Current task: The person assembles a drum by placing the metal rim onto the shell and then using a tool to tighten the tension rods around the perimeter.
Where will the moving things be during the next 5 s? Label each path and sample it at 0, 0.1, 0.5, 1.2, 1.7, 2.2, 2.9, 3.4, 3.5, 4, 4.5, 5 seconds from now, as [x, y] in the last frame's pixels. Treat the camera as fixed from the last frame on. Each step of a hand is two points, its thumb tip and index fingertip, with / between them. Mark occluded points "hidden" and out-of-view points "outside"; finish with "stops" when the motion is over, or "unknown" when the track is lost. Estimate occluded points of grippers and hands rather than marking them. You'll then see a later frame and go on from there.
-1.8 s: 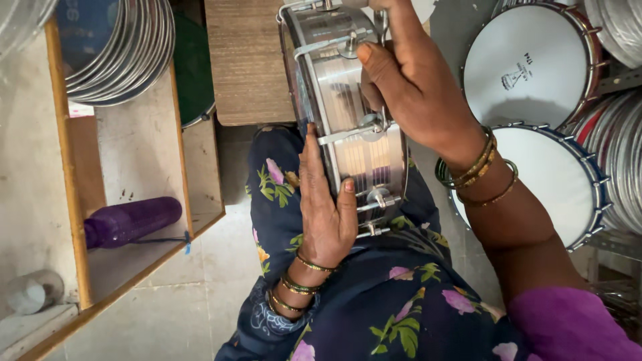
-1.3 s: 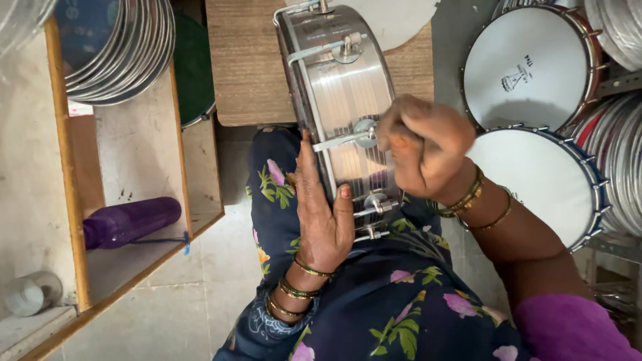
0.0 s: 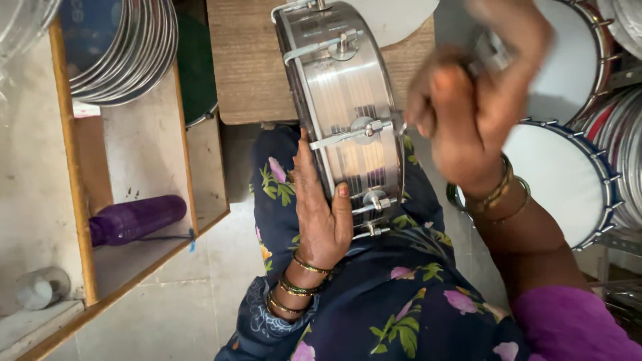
silver metal drum: [341, 118] [343, 118] [342, 119] [347, 120] [351, 118] [351, 119] [352, 117] [365, 130] [367, 135] [369, 141] [368, 117] [363, 111]
small metal wrench: [451, 80] [449, 120] [392, 73] [408, 78] [457, 116] [411, 65] [419, 81] [415, 70] [415, 66] [424, 97] [465, 110] [506, 123]
left hand: [341, 184]/[301, 141] [342, 186]/[304, 142] [343, 186]/[304, 141] [351, 188]/[313, 140] [352, 188]/[313, 138] [356, 189]/[317, 138] [355, 188]/[316, 137] [344, 168]/[299, 115] [338, 125]/[293, 70] [344, 78]/[336, 51] [339, 110]/[334, 99] [364, 119]/[360, 105]
right hand: [440, 77]/[468, 13] [440, 126]/[476, 86] [373, 75]/[374, 35] [395, 72]/[401, 17] [432, 118]/[455, 68] [403, 53]/[400, 5] [403, 73]/[405, 26] [390, 70]/[392, 24] [392, 71]/[394, 23] [406, 104]/[408, 51] [359, 208]/[354, 190] [504, 125]/[551, 81]

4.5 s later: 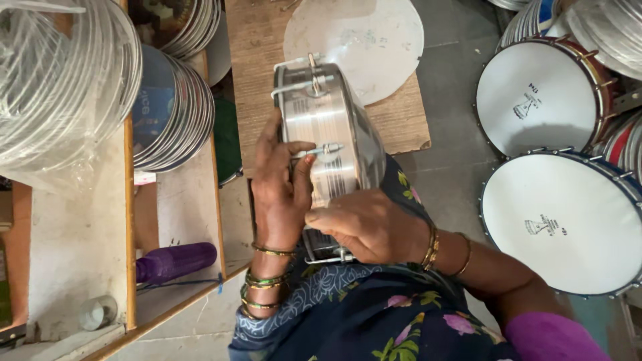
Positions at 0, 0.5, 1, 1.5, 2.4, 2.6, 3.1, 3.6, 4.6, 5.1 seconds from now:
silver metal drum: [327, 158] [329, 154] [322, 158] [320, 161] [313, 165] [311, 165] [312, 169] [318, 166] [318, 168] [317, 163]
small metal wrench: [398, 147] [432, 154] [373, 167] [402, 141] [375, 170] [335, 184] [365, 143] [345, 137] [372, 140] [351, 138]
left hand: [308, 155]/[304, 147] [331, 160]/[327, 149] [333, 174]/[330, 163] [319, 185]/[318, 173] [315, 194]/[310, 183] [317, 195]/[313, 181] [317, 192]/[315, 179] [325, 195]/[322, 182] stops
right hand: [326, 230]/[314, 213] [431, 156]/[458, 120] [375, 178]/[370, 151] [389, 135]/[405, 104] [363, 168]/[373, 141] [338, 189]/[329, 176] [356, 145]/[359, 107] [327, 132]/[325, 97] [360, 137]/[363, 103] [343, 140]/[340, 102]

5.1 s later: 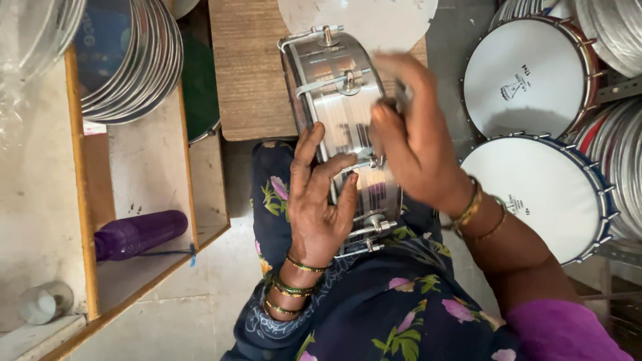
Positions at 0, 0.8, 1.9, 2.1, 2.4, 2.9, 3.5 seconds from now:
silver metal drum: [342, 138] [342, 140] [344, 143] [343, 141] [339, 139] [343, 150] [368, 161]
small metal wrench: [393, 112] [387, 113] [399, 107] [444, 135] [386, 162] [389, 107] [384, 93]
left hand: [352, 177]/[350, 159] [353, 176]/[351, 159] [357, 179]/[352, 161] [352, 179]/[348, 161] [356, 179]/[350, 159] [354, 178]/[349, 156] [215, 349]/[182, 306]
right hand: [383, 114]/[386, 65] [374, 115]/[369, 72] [386, 94]/[386, 52] [425, 133]/[452, 90] [385, 161]/[396, 153] [375, 103]/[387, 62] [371, 99]/[377, 45]

